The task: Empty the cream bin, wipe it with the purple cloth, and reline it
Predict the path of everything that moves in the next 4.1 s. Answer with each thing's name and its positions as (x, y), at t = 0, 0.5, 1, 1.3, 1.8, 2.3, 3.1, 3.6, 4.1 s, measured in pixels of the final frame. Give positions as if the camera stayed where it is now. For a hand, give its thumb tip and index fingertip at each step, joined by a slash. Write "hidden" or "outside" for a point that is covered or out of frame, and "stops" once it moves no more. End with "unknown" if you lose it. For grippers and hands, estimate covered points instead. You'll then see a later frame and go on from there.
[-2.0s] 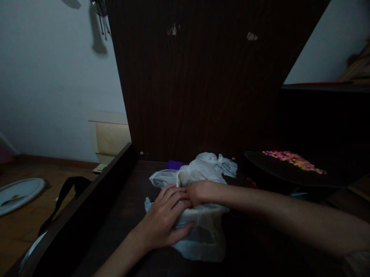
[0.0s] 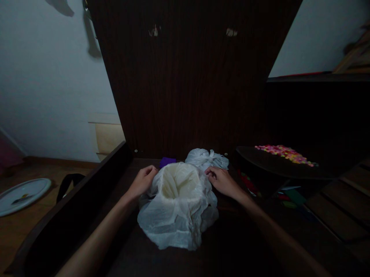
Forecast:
left hand: (160, 169)/(156, 177) (169, 215)/(160, 166) (162, 207)/(164, 175) (163, 210)/(167, 180) (174, 204)/(174, 202) (177, 203)/(173, 201) (172, 195)/(184, 189) (171, 200)/(180, 200) (182, 192)/(181, 190)
right hand: (209, 175)/(205, 176) (198, 206)/(203, 196) (204, 200)/(203, 205) (209, 178)/(202, 184) unknown

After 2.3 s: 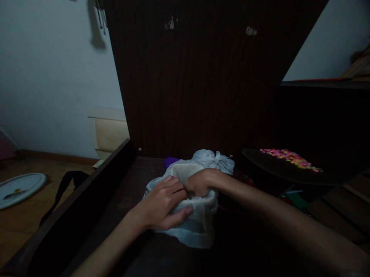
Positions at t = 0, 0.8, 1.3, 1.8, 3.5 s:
left hand: (191, 207)/(185, 204) (181, 197)/(192, 191) (179, 201)/(187, 201) (190, 194)/(189, 191) (181, 180)/(185, 179)

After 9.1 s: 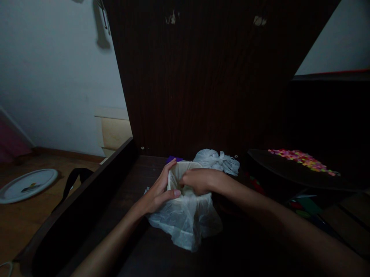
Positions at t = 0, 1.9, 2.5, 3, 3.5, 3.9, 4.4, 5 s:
white plastic bin liner: (187, 206) (185, 207) (184, 207) (188, 206) (189, 202) (189, 201) (187, 202) (190, 197)
left hand: (180, 192)/(176, 162) (180, 192)/(176, 162) (180, 191)/(176, 162) (184, 206)/(175, 165) (174, 204)/(179, 177) (164, 196)/(178, 180) (185, 206)/(194, 197) (182, 207)/(195, 198)

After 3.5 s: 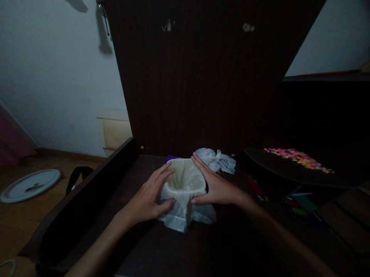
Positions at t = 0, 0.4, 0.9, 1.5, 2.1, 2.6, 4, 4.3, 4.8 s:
brown bin rim ring: hidden hidden (229, 194) (229, 194) (230, 196) (237, 183) (185, 174) stops
left hand: (171, 198)/(175, 172) (161, 190)/(174, 176) (180, 199)/(189, 191) (178, 201)/(190, 192) (177, 210)/(183, 208) (169, 203)/(163, 196) (175, 181)/(174, 163) (175, 186)/(174, 163) (173, 189)/(172, 164)
right hand: (192, 204)/(190, 156) (197, 203)/(190, 160) (190, 201)/(189, 170) (229, 209)/(226, 170) (234, 218)/(225, 188) (238, 204)/(232, 173) (193, 198)/(185, 156) (199, 193)/(192, 155) (200, 193)/(192, 156)

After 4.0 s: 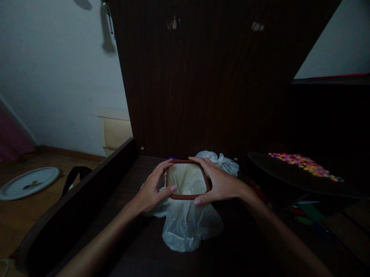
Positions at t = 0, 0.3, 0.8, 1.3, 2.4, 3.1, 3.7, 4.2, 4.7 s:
small cream bin: (186, 196) (186, 196) (186, 197) (186, 197) (186, 198) (186, 197) (186, 198) (197, 202) (194, 197)
white plastic bin liner: (186, 208) (186, 208) (186, 208) (186, 209) (186, 210) (187, 210) (186, 209) (192, 214) (189, 207)
brown bin rim ring: (187, 179) (187, 180) (187, 179) (187, 180) (187, 180) (187, 180) (188, 181) (199, 187) (195, 182)
purple cloth: (174, 159) (174, 159) (174, 159) (174, 159) (174, 159) (174, 159) (174, 159) (175, 163) (164, 161)
left hand: (176, 186)/(175, 166) (176, 192)/(175, 167) (174, 195)/(173, 167) (173, 195)/(172, 166) (173, 196)/(172, 168) (179, 195)/(179, 167) (177, 194)/(173, 161) (173, 157)/(181, 160) (170, 167)/(169, 168)
right hand: (194, 206)/(187, 159) (202, 200)/(194, 158) (203, 200)/(194, 159) (205, 199)/(192, 161) (204, 202)/(194, 163) (197, 202)/(192, 162) (198, 214)/(195, 162) (203, 218)/(206, 177) (196, 209)/(203, 174)

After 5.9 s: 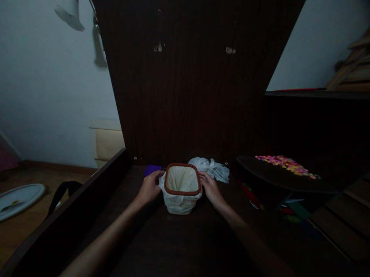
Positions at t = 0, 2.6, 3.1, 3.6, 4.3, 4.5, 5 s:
small cream bin: (182, 191) (175, 182) (176, 175) (176, 168) stops
white plastic bin liner: (182, 193) (174, 185) (176, 178) (177, 172) stops
brown bin rim ring: (183, 179) (175, 170) (176, 165) (177, 159) stops
right hand: (199, 179)/(192, 173) (182, 156)/(181, 154) (198, 166)/(192, 164) (193, 154)/(181, 159) (217, 171)/(211, 176) (218, 180)/(213, 184) (195, 217)/(191, 206)

